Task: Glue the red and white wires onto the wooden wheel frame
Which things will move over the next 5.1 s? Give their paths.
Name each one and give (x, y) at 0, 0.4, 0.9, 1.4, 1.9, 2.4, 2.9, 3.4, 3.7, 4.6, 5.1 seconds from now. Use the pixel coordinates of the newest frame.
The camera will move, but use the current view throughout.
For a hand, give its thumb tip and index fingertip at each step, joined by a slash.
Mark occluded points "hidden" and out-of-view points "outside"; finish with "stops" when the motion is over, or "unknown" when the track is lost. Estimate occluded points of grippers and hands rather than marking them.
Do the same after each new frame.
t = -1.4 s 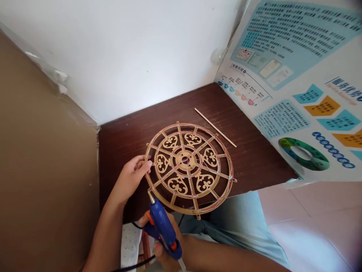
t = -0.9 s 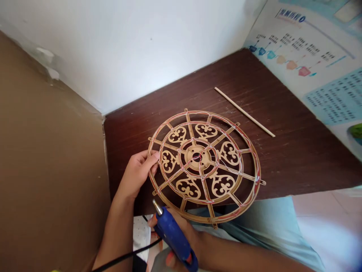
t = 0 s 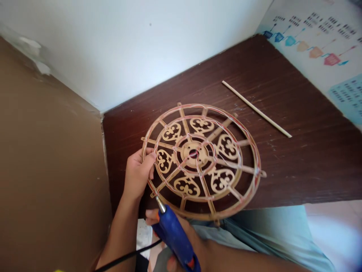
round wooden wheel frame with wires: (195, 154) (152, 128) (154, 133) (132, 125) (129, 120) (127, 122) (130, 123) (130, 122) (128, 123) (130, 124) (131, 123)
blue hot glue gun: (174, 237) (175, 217) (160, 211) (172, 203) (173, 197) (176, 201) (170, 196) (167, 197) (169, 200) (164, 197) (165, 198)
left hand: (158, 153)/(155, 157) (148, 158)/(149, 156) (147, 165)/(147, 162) (140, 161)/(134, 159) (137, 158)/(131, 158) (139, 157)/(131, 157) (137, 157)/(132, 157) (137, 158)/(130, 158) (133, 162)/(128, 160) (136, 159)/(130, 157) (136, 160)/(131, 159)
right hand: outside/(147, 216) (165, 251)/(155, 200) (146, 241)/(141, 201) (159, 234)/(152, 195) (159, 215)/(154, 199) (161, 226)/(158, 193) (148, 218)/(149, 198) (154, 219)/(153, 195) (150, 225)/(149, 199) (147, 217)/(149, 206) (151, 220)/(151, 205)

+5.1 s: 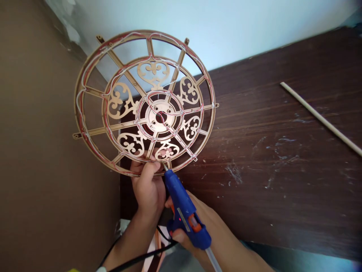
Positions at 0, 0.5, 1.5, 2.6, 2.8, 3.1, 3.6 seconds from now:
round wooden wheel frame with wires: (161, 116) (164, 117) (162, 117) (161, 118) (161, 119) (162, 125) (172, 126)
blue hot glue gun: (183, 209) (183, 208) (183, 208) (189, 230) (200, 224) (205, 257) (217, 266)
left hand: (159, 161)/(154, 159) (161, 161)/(156, 159) (161, 161)/(156, 155) (163, 157)/(156, 156) (163, 156)/(157, 154) (162, 155)/(157, 150) (137, 145)/(161, 143)
right hand: (165, 232)/(166, 214) (161, 231)/(167, 213) (163, 229)/(169, 216) (167, 250)/(171, 203) (173, 257)/(176, 206) (184, 267)/(185, 214) outside/(189, 219)

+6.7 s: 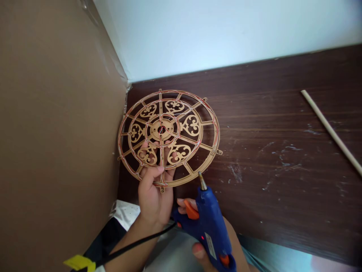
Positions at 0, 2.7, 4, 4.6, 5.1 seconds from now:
round wooden wheel frame with wires: (162, 131) hidden (187, 143) (189, 141) (189, 140)
blue hot glue gun: (212, 228) hidden (188, 221) (189, 203) (187, 211)

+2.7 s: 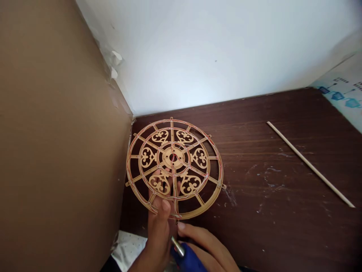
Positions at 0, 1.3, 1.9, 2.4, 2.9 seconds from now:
blue hot glue gun: hidden (187, 249) (188, 231) (186, 239) (195, 241)

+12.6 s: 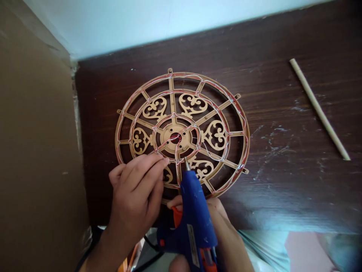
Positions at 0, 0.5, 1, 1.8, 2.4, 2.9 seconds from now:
blue hot glue gun: (195, 221) (192, 220) (195, 223) (183, 223) stops
left hand: (157, 172)/(169, 163) (156, 168)/(170, 163) (154, 168)/(169, 163) (152, 167)/(170, 163) (150, 165)/(170, 163) (150, 165)/(168, 162)
right hand: (169, 247)/(167, 206) (165, 255)/(163, 210) (166, 268)/(164, 212) (166, 254)/(165, 222) (162, 252)/(171, 229) (162, 256)/(169, 227)

